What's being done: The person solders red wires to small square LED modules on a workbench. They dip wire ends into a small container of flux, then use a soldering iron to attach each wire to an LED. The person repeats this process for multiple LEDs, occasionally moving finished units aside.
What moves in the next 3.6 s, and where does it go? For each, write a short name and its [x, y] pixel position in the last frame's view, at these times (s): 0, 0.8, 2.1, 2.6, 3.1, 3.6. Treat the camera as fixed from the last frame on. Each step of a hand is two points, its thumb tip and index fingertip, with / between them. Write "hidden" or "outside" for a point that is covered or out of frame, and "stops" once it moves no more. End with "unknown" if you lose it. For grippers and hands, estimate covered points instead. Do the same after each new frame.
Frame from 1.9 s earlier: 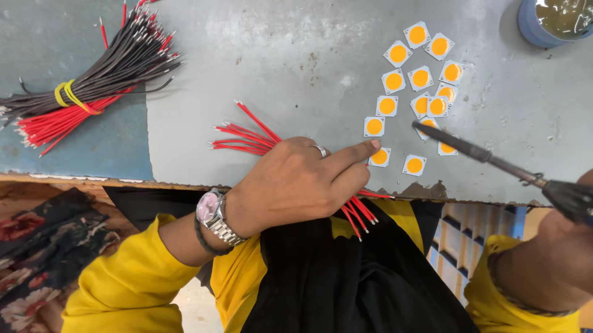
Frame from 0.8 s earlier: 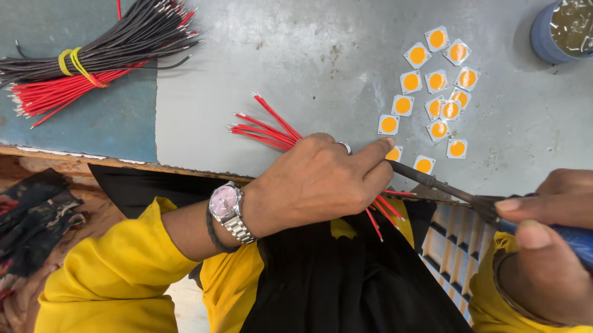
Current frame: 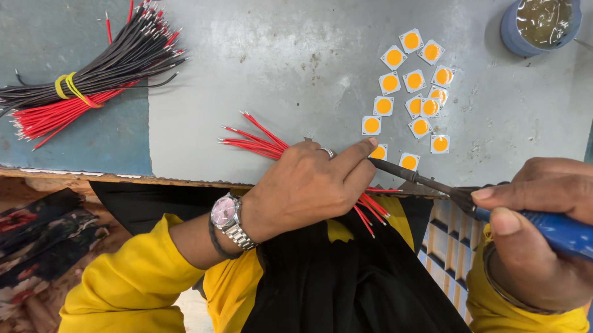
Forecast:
blue-handled soldering iron: [468, 200] outside outside outside outside outside
loose bunch of red wires: [301, 166] [329, 166] [283, 184] [295, 178] [298, 190] [299, 186]
square LED module: [377, 153] [408, 150] [358, 173] [377, 169] [381, 180] [383, 174]
thin silver solder wire: hidden outside outside outside [556, 135] [528, 147]
left hand: [350, 175]/[340, 173] [372, 174]/[378, 163] [333, 193]/[329, 188] [345, 192]/[350, 181] [350, 204]/[355, 189] [350, 201]/[358, 183]
right hand: [488, 206]/[493, 192] outside outside [582, 158]/outside [535, 139]/outside [537, 149]/[590, 145]

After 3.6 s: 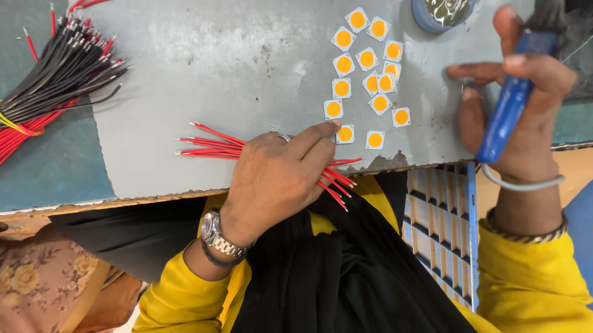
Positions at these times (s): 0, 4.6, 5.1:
blue-handled soldering iron: [542, 32] [523, 79] [545, 153]
loose bunch of red wires: [267, 160] [299, 148] [268, 143]
square LED module: [345, 134] [367, 119] [346, 116]
thin silver solder wire: [468, 85] hidden [531, 57]
left hand: [319, 166]/[323, 146] [342, 151]/[340, 139] [319, 152]/[322, 131]
right hand: [476, 87]/[514, 69] [543, 141]/[540, 123] [564, 174]/[578, 155]

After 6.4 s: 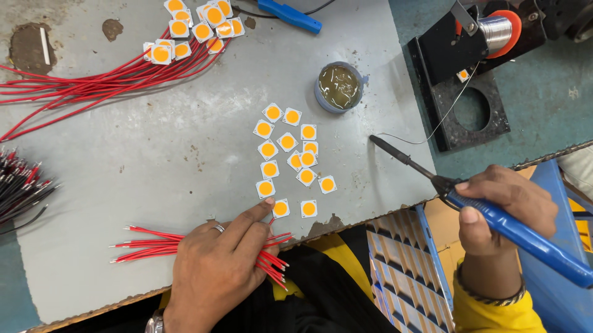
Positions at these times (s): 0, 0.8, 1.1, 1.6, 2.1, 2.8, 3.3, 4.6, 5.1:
blue-handled soldering iron: [448, 189] [475, 186] [431, 210] [385, 211] [409, 203] [363, 160] [326, 145] [314, 151] [422, 187]
loose bunch of red wires: [202, 250] [206, 262] [203, 266] [201, 256] [201, 255] [159, 258] [140, 266] [222, 230] [216, 232]
square LED module: [280, 208] [290, 206] [294, 205] [295, 198] [294, 198] [252, 168] [214, 142] stops
square LED module: [265, 189] [265, 189] [265, 189] [265, 189] [265, 189] [265, 189] [294, 207] [299, 195] [295, 197]
left hand: [265, 240]/[256, 232] [254, 253]/[254, 250] [256, 255]/[250, 255] [249, 244]/[241, 248] [249, 244]/[241, 245] [211, 240]/[214, 222] [190, 232]/[183, 215] [283, 226]/[275, 217] [272, 222]/[267, 220]
right hand: [466, 199]/[472, 183] [513, 205]/[480, 199] [484, 213]/[454, 210] [428, 219]/[406, 202] [453, 207]/[428, 195] [385, 214]/[376, 179] [308, 199]/[318, 178] [306, 200]/[311, 181] [430, 203]/[426, 187]

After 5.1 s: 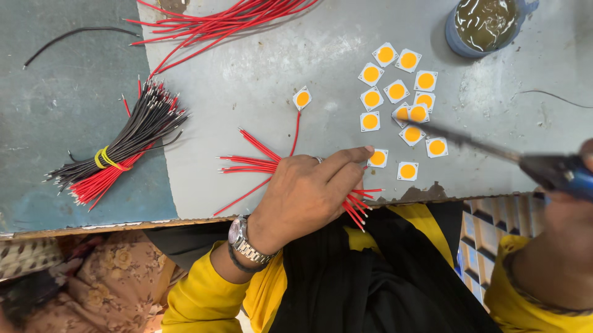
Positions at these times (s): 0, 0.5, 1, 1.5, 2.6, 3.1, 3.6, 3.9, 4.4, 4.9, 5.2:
blue-handled soldering iron: [547, 170] [480, 185] [513, 192] [467, 192] [496, 191] [489, 197] [476, 98] [387, 90] [402, 102] [408, 92] [407, 91]
loose bunch of red wires: [298, 178] [296, 177] [297, 173] [299, 171] [298, 170] [296, 169] [258, 159] [244, 163] [271, 169] [290, 162] [295, 164]
square LED module: [302, 98] [302, 98] [302, 98] [302, 98] [302, 98] [302, 98] [284, 88] [261, 86] stops
square LED module: [377, 158] [377, 155] [376, 152] [375, 150] [373, 148] [372, 148] [332, 114] [307, 86] [306, 85] [331, 84] [337, 85]
square LED module: [370, 121] [370, 121] [370, 121] [370, 121] [370, 121] [370, 121] [370, 121] [371, 136] [386, 142] stops
left hand: [350, 178]/[345, 176] [345, 177]/[345, 172] [344, 177]/[344, 172] [344, 177]/[345, 168] [347, 171]/[347, 161] [346, 170]/[347, 162] [307, 152]/[308, 127] [293, 134]/[294, 116] [316, 173]/[329, 152] [358, 175]/[352, 162] [355, 173]/[354, 156]
right hand: [554, 192]/[553, 172] [507, 192]/[513, 192] [524, 202]/[523, 191] [487, 202]/[492, 188] [513, 198]/[510, 193] [524, 209]/[520, 204] [472, 152]/[480, 122] [396, 144]/[385, 122] [393, 157]/[403, 137] [391, 152]/[404, 132] [390, 154]/[405, 130]

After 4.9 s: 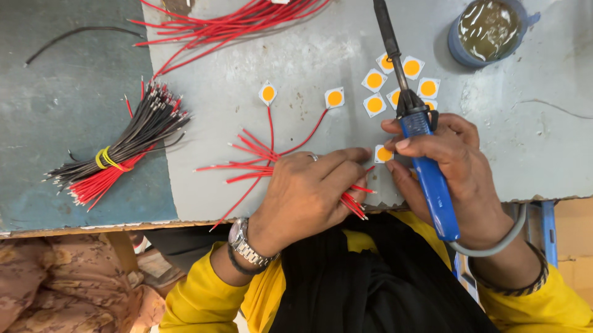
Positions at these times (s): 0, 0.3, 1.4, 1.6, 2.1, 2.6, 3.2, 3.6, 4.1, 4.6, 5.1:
blue-handled soldering iron: [410, 108] [409, 108] [469, 196] [455, 207] [473, 206] [482, 204] outside outside outside outside outside
loose bunch of red wires: [292, 173] [297, 175] [292, 173] [292, 175] [291, 176] [292, 176] [279, 168] [287, 167] stops
square LED module: [384, 154] [383, 155] [379, 156] [379, 159] [379, 160] [378, 159] [369, 156] [375, 155] stops
left hand: [359, 188]/[354, 175] [356, 184]/[355, 168] [348, 197]/[348, 177] [352, 197]/[350, 177] [351, 199]/[353, 176] [351, 195]/[355, 173] [347, 193]/[350, 169] [351, 186]/[351, 172] stops
right hand: [391, 165]/[406, 148] [391, 167]/[406, 147] [489, 209]/[494, 193] [472, 225]/[474, 208] [494, 221]/[497, 202] [494, 218]/[497, 199] outside outside outside outside outside

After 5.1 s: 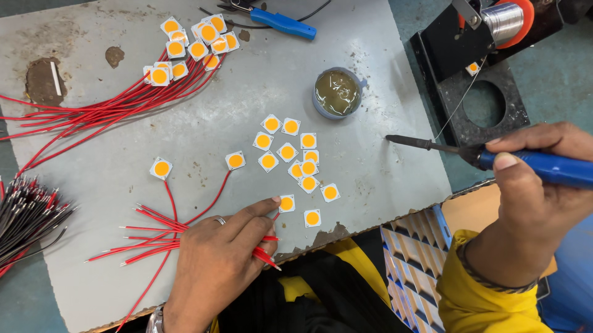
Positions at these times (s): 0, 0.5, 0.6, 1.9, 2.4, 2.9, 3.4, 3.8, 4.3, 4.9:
blue-handled soldering iron: [476, 155] [471, 157] [469, 156] [369, 184] [329, 196] [337, 197] [326, 202] [345, 203] [461, 237] [400, 260]
loose bunch of red wires: [196, 237] [197, 239] [197, 239] [197, 255] [205, 256] [210, 257] [227, 255] [232, 257] [231, 253] [231, 251]
square LED module: [286, 203] [287, 205] [287, 205] [230, 161] [237, 160] [247, 159] stops
square LED module: [312, 217] [312, 217] [312, 217] [312, 217] [314, 230] [320, 233] [310, 234] [313, 234] [311, 233] [310, 230]
left hand: [270, 238]/[264, 226] [271, 239]/[265, 226] [271, 239]/[265, 227] [264, 259]/[256, 243] [278, 261]/[267, 253] [277, 260]/[270, 253] [287, 263]/[278, 256] [288, 262]/[281, 258] [284, 262]/[282, 254] [283, 261]/[282, 255]
right hand: [501, 161]/[511, 158] [500, 160]/[506, 157] [499, 159]/[503, 157] [342, 228]/[367, 212] [323, 227]/[325, 225] [321, 238]/[329, 229] [315, 239]/[319, 232] [338, 240]/[349, 229] [474, 249]/[471, 232] [426, 277]/[421, 255]

